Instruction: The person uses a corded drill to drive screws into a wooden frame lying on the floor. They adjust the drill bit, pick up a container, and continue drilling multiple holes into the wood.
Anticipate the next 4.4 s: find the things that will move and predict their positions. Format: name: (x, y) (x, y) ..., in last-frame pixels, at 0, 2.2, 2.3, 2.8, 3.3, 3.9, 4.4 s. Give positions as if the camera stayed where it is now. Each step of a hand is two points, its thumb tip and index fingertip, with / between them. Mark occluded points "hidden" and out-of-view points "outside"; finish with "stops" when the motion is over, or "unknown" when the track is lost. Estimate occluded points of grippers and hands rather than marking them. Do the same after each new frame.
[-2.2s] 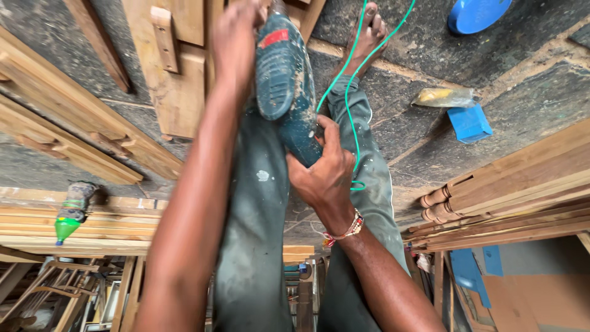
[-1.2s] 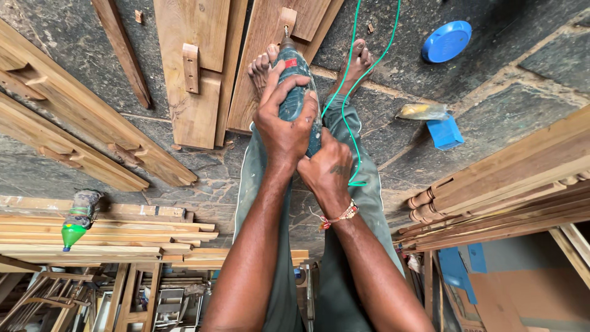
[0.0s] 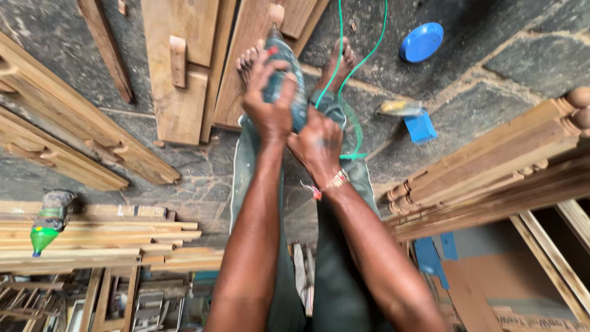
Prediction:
teal corded drill: (283, 78) (336, 105) (332, 108) (313, 171) (297, 173) (287, 167) (278, 158)
metal screw: hidden hidden (346, 15) (270, 89) (257, 86) stops
right hand: (291, 131)/(309, 118) (330, 147)/(339, 137) (326, 148)/(336, 141) (336, 200)/(340, 182) (318, 202)/(322, 186) (305, 200)/(311, 184) (296, 194)/(300, 178)

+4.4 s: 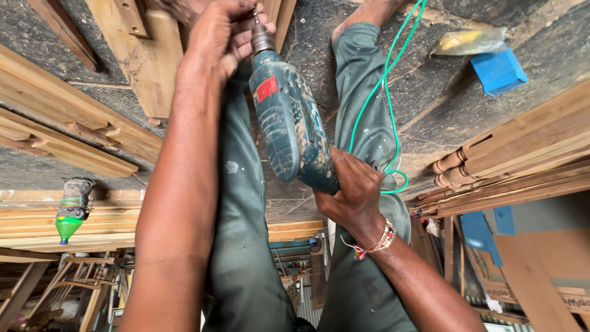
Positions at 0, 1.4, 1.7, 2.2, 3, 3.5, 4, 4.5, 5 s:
teal corded drill: (289, 120) (260, 76) (265, 65) (260, 56) (257, 59) (259, 47) (257, 53) (254, 45) (257, 40)
metal screw: (254, 7) hidden hidden outside outside outside hidden hidden hidden
left hand: (244, 1)/(253, 5) outside (287, 82)/(252, 40) (276, 58)/(252, 29) (267, 53)/(246, 27) (265, 42)/(244, 14) (253, 53)/(235, 26) (249, 37)/(233, 11) (255, 31)/(234, 5)
right hand: (321, 173)/(327, 149) (287, 145)/(295, 119) (283, 136)/(301, 124) (287, 137)/(306, 121) (289, 132)/(307, 117) (295, 122)/(308, 106) (288, 125)/(302, 107) (289, 120)/(305, 98) (293, 118)/(308, 92)

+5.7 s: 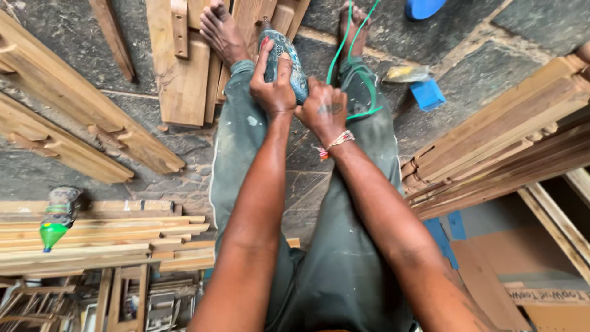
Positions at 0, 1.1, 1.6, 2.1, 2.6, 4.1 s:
teal corded drill: (281, 63) hidden (323, 75) (340, 67) (363, 109) (338, 122)
long silver screw: hidden hidden (434, 1) (317, 47) (293, 39) (290, 27)
right hand: (300, 106)/(310, 90) (320, 121)/(324, 114) (320, 106)/(329, 100) (343, 104)/(354, 95) (368, 144)/(376, 134) (354, 161)/(358, 148)

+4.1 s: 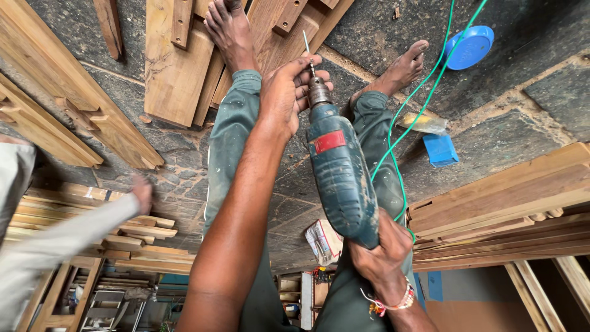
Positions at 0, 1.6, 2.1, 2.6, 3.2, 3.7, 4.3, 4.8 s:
teal corded drill: (341, 171) (360, 110) (356, 98) (390, 134) (362, 188) (346, 180) (311, 102) (308, 83)
silver screw: hidden hidden (548, 35) (300, 65) (284, 68) (280, 48) (296, 16) (290, 1)
right hand: (351, 223)/(360, 209) (353, 140)/(342, 135) (345, 136)/(336, 134) (372, 184)/(368, 177) (346, 238)/(350, 223) (331, 237)/(340, 224) (306, 155)/(325, 155) (305, 138)/(322, 133)

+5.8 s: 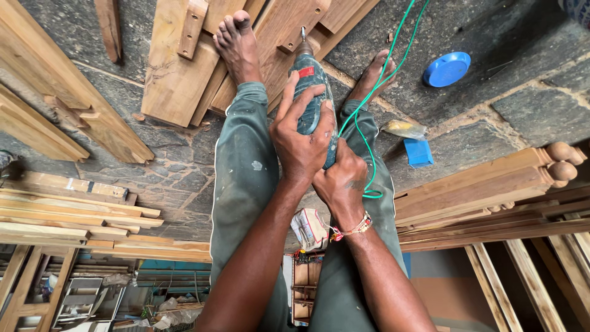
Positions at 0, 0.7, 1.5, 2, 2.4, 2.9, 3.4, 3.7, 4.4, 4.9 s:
teal corded drill: (312, 98) (311, 99) (313, 91) (311, 91) (311, 90) (312, 89) (311, 86) (310, 87) (315, 100) (316, 135)
left hand: (327, 105)/(321, 88) (318, 97)/(310, 85) (318, 88)/(312, 77) (316, 90)/(310, 80) (315, 92)/(309, 81) (315, 87)/(309, 77) (313, 85)/(309, 75) (312, 84)/(308, 74) (325, 105)/(319, 90) (327, 115)/(314, 103)
right hand: (308, 153)/(331, 153) (315, 150)/(337, 146) (323, 144)/(343, 133) (323, 144)/(341, 133) (318, 140)/(340, 132) (318, 138)/(339, 129) (318, 140)/(340, 124) (321, 141)/(340, 126) (324, 143)/(335, 138) (317, 182)/(338, 157)

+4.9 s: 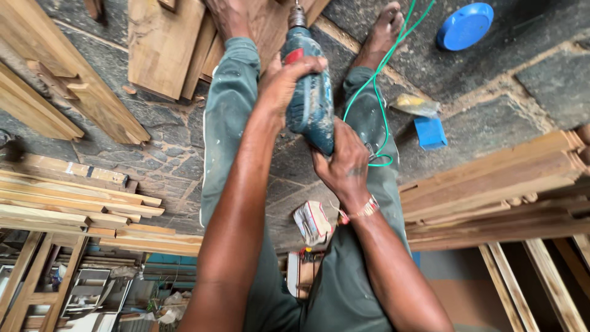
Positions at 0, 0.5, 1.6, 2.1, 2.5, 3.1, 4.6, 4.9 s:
teal corded drill: (309, 88) (316, 78) (316, 76) (322, 65) (322, 59) (326, 134) (416, 94) (416, 105)
round blue container: (466, 27) (466, 27) (466, 27) (466, 27) (466, 27) (466, 27) (463, 5) (523, 19)
left hand: (321, 60)/(308, 52) (331, 57)/(301, 43) (330, 50)/(297, 36) (338, 43)/(303, 28) (340, 37)/(313, 22) (349, 116)/(322, 74) (432, 75)/(406, 38) (431, 83)/(407, 55)
right hand: (311, 145)/(334, 113) (371, 119)/(364, 120) (365, 122)/(361, 121) (377, 121)/(381, 113) (387, 113)/(396, 112) (419, 141)/(418, 138) (433, 16)/outside (511, 9)/(543, 25)

